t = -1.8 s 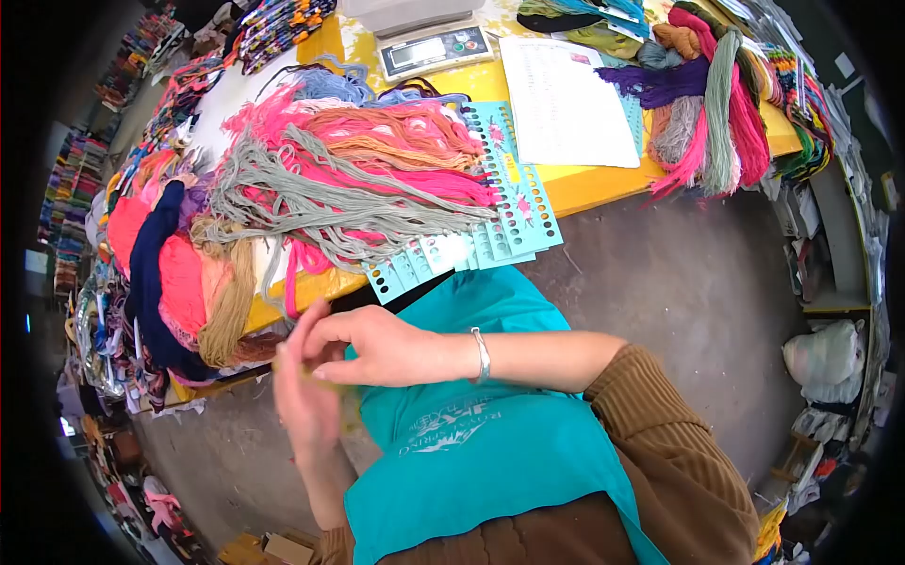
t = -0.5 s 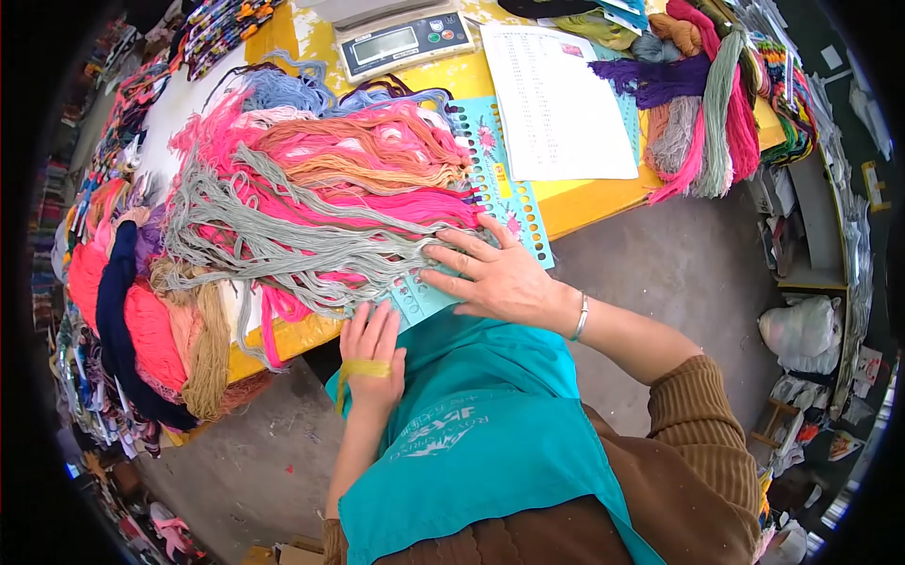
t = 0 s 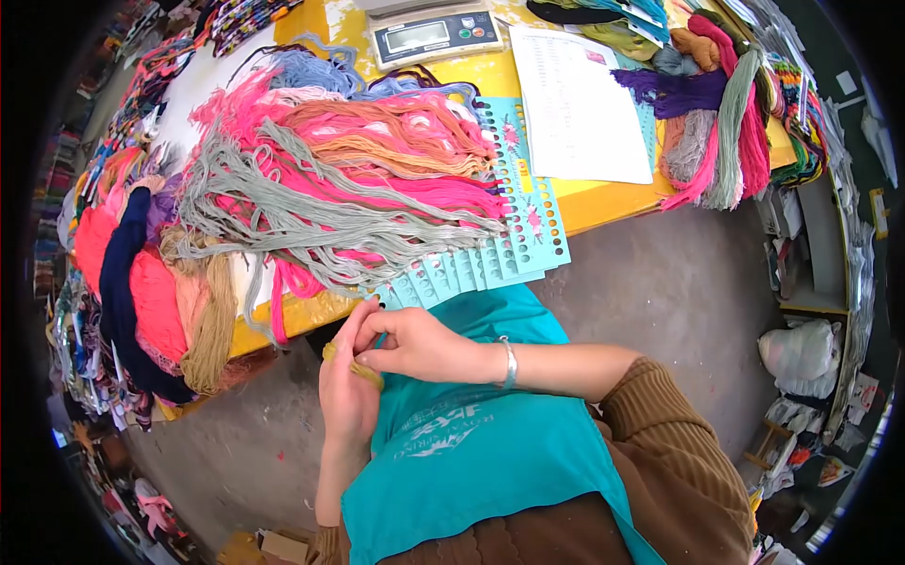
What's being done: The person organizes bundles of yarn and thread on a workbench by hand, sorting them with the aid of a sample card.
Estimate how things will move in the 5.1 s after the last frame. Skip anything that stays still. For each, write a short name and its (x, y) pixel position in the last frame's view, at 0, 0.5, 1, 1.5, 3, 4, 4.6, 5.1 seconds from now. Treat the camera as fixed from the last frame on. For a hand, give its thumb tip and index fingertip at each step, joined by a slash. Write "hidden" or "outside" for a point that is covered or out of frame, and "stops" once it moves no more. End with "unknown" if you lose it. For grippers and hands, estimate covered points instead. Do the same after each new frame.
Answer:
yellow-green thread bundle: (361, 371) (331, 342) (263, 290) (245, 247) (242, 302) (317, 359) (300, 351) (302, 349)
left hand: (338, 334)/(362, 304) (335, 326)/(366, 296) (190, 225)/(210, 205) (183, 167)/(199, 154) (170, 271)/(189, 252) (291, 336)/(328, 298) (324, 342)/(321, 309) (329, 344)/(324, 309)
right hand: (368, 360)/(368, 351) (361, 351)/(361, 347) (318, 437)/(311, 428) (306, 473)/(306, 458) (313, 370)/(317, 362) (327, 353)/(326, 346) (342, 338)/(342, 335) (345, 336)/(346, 334)

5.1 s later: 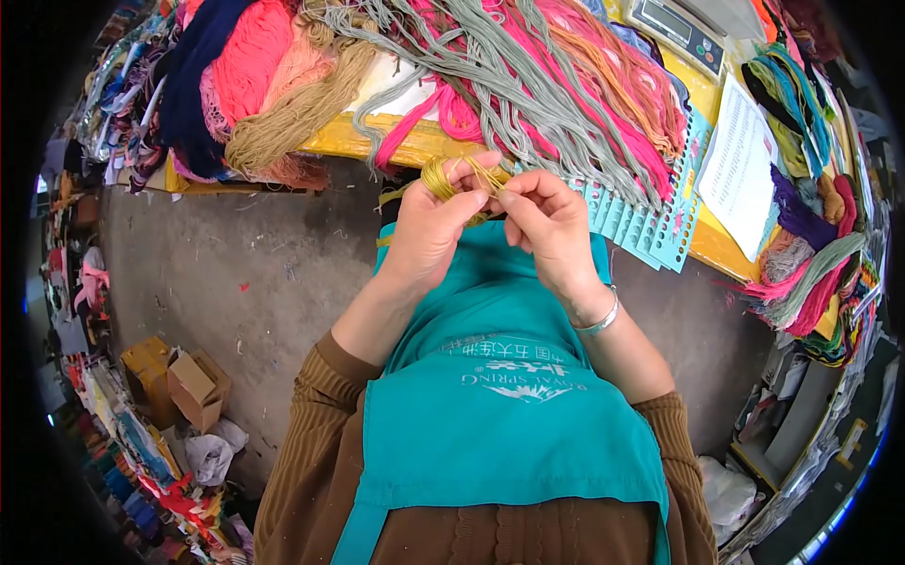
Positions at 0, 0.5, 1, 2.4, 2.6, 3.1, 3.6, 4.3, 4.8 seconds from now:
yellow-green thread bundle: (438, 179) (436, 183) (429, 185) (584, 208) (622, 239) (620, 168) (567, 171) (410, 209) (446, 203)
yellow-green thread strand: hidden hidden hidden hidden (735, 184) (728, 169) (718, 150) (646, 182) (651, 184)
left hand: (481, 192)/(491, 158) (488, 193)/(491, 156) (482, 189)/(483, 158) (649, 257)/(661, 248) (688, 309)/(691, 294) (697, 219)/(682, 217) (631, 203)/(623, 202) (479, 215)/(485, 199) (499, 195)/(506, 190)
right hand: (504, 197)/(505, 195) (512, 198)/(514, 198) (511, 194)/(510, 195) outside outside (596, 2)/(593, 1) (599, 41)/(587, 39) (533, 222)/(515, 173) (550, 183)/(550, 179)

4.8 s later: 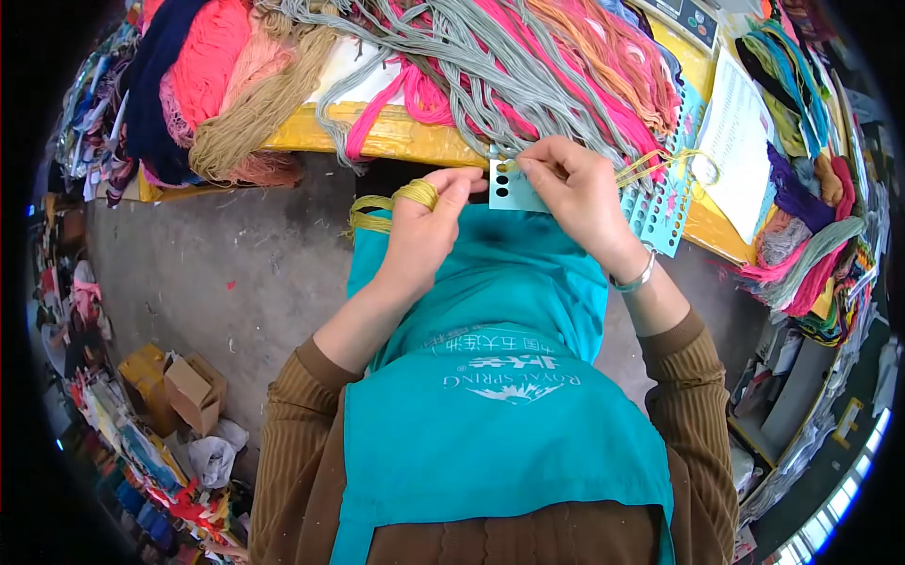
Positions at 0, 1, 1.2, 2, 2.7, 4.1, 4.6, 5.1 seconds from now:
yellow-green thread bundle: (414, 195) (415, 168) (448, 172) (231, 124) (432, 185) (407, 196) (226, 249) (463, 192)
yellow-green thread strand: (643, 168) (638, 168) (641, 171) (330, 84) stops
yellow-green thread strand: hidden hidden hidden hidden hidden (497, 212) (730, 298) (560, 205)
left hand: (472, 184)/(481, 176) (470, 174)/(477, 174) (499, 181)/(508, 208) (174, 53)/(183, 51) (440, 163)/(486, 146) (357, 158)/(363, 194) (119, 291)/(124, 303) (510, 201)/(523, 194)
right hand: (528, 167)/(529, 163) (501, 174)/(516, 160) (494, 167)/(517, 159) (523, 166)/(517, 149) (460, 195)/(456, 186) (529, 239)/(530, 240) (841, 309)/(838, 310) (569, 222)/(557, 177)

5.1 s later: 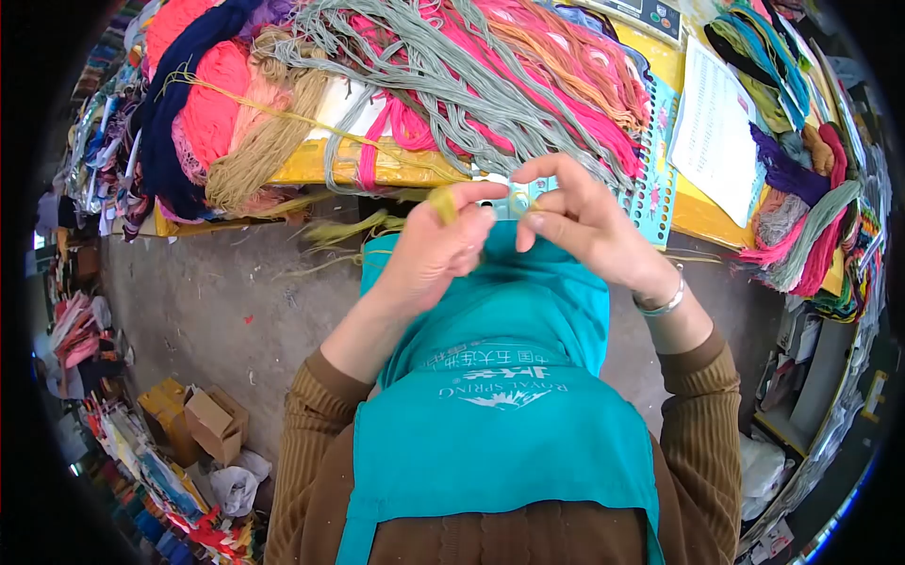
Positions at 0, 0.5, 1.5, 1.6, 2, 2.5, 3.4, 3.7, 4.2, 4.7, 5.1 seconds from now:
yellow-green thread bundle: (441, 205) (448, 195) (458, 172) (462, 174) (507, 172) (282, 162) (450, 198) (430, 174) stops
yellow-green thread strand: (520, 202) (548, 184) (525, 185) (524, 186) (531, 181) (367, 131) (358, 141) stops
left hand: (482, 208)/(497, 201) (479, 195)/(497, 188) (494, 178)/(499, 178) (500, 183)/(505, 184) (531, 189)/(520, 204) (223, 85)/(227, 91) (446, 163)/(495, 152) (464, 175)/(490, 152) (465, 171)/(494, 155) (478, 185)/(495, 151) (465, 187)/(494, 159)
right hand: (538, 220)/(523, 181) (539, 183)/(539, 180) (528, 186)/(536, 175) (523, 187)/(533, 174) (527, 169)/(532, 166) (532, 174)/(533, 161) (502, 178)/(502, 178) (494, 180)/(495, 183) (496, 181)/(496, 182) (488, 194)/(484, 184) (527, 184)/(528, 181)

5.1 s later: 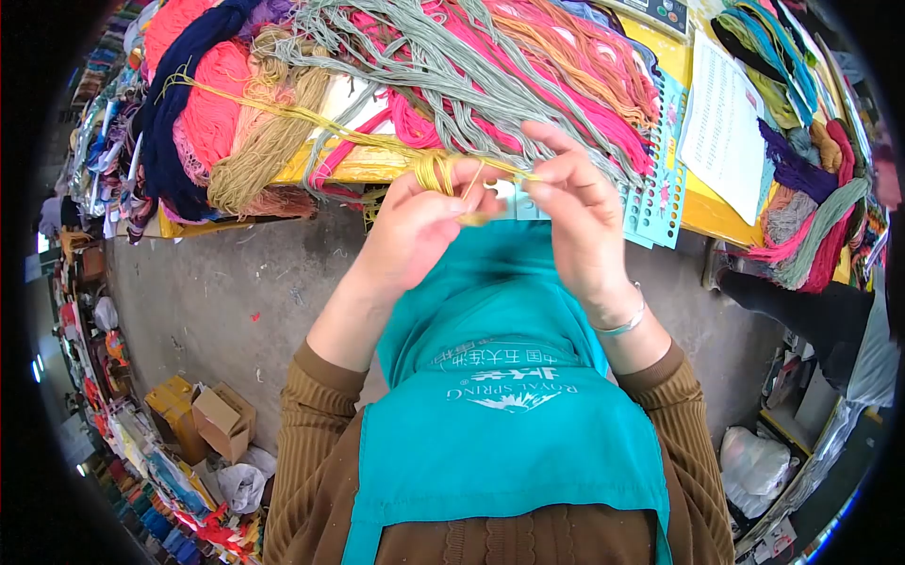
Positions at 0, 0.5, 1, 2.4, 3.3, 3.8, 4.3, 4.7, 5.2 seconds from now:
yellow-green thread bundle: (433, 174) (288, 268) (349, 230) (507, 168) (465, 181) (352, 140) (493, 197) (488, 197) (478, 175)
yellow-green thread strand: (502, 167) (638, 294) (714, 264) (568, 199) (514, 159) (447, 141) (410, 121) stops
left hand: (472, 188)/(502, 158) (160, 280)/(165, 291) (418, 212)/(449, 188) (545, 176)/(547, 183) (490, 132)/(475, 150) (348, 84)/(384, 77) (494, 158)/(543, 140) (489, 163)/(540, 144) (495, 173)/(544, 146)
right hand: (536, 184)/(537, 181) (807, 298)/(804, 299) (616, 226)/(614, 195) (568, 182)/(569, 175) (565, 172)/(569, 164) (567, 178)/(566, 166) (511, 191)/(507, 185) (526, 189)/(523, 189) (539, 184)/(539, 184)

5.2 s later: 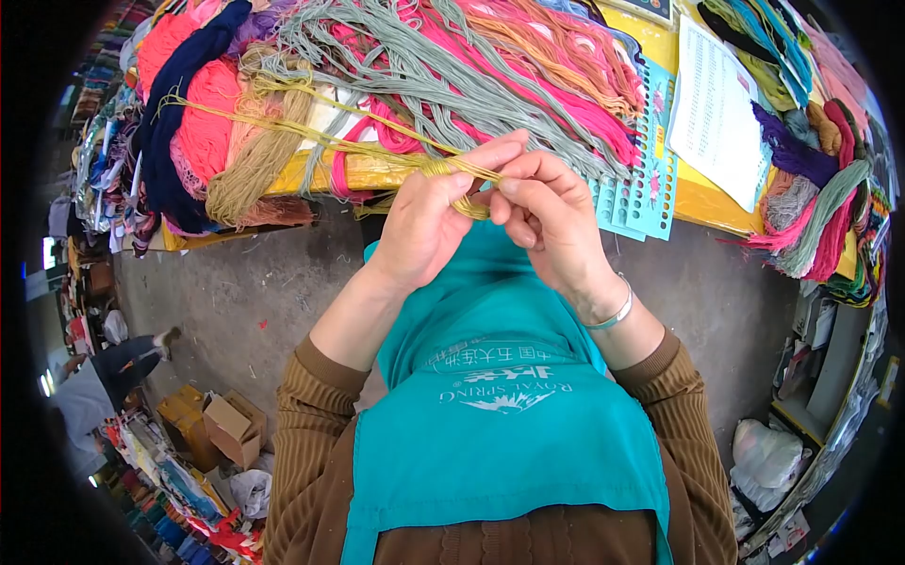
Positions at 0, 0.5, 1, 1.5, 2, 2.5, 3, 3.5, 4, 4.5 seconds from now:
yellow-green thread bundle: (447, 177) (442, 172) (327, 220) (261, 284) (493, 183) (487, 172) (507, 176) (506, 160) (515, 159) (357, 160)
yellow-green thread strand: hidden (490, 168) (543, 256) (734, 296) (558, 192) (556, 170) (583, 174) (585, 178) (569, 158) (452, 117)
left hand: (462, 173)/(514, 143) (465, 174)/(510, 146) (250, 171)/(246, 191) (148, 244)/(153, 256) (557, 197)/(559, 185) (527, 169)/(541, 176) (553, 186)/(553, 177) (547, 174)/(548, 178) (559, 168)/(567, 191) (318, 64)/(305, 86)
right hand: (510, 182)/(510, 182) (519, 172)/(515, 177) (622, 279)/(627, 285) (795, 273)/(791, 271) (574, 202)/(564, 197) (575, 174)/(573, 175) (579, 178)/(579, 177) (573, 180)/(572, 174) (558, 160)/(564, 157) (571, 166)/(567, 153)

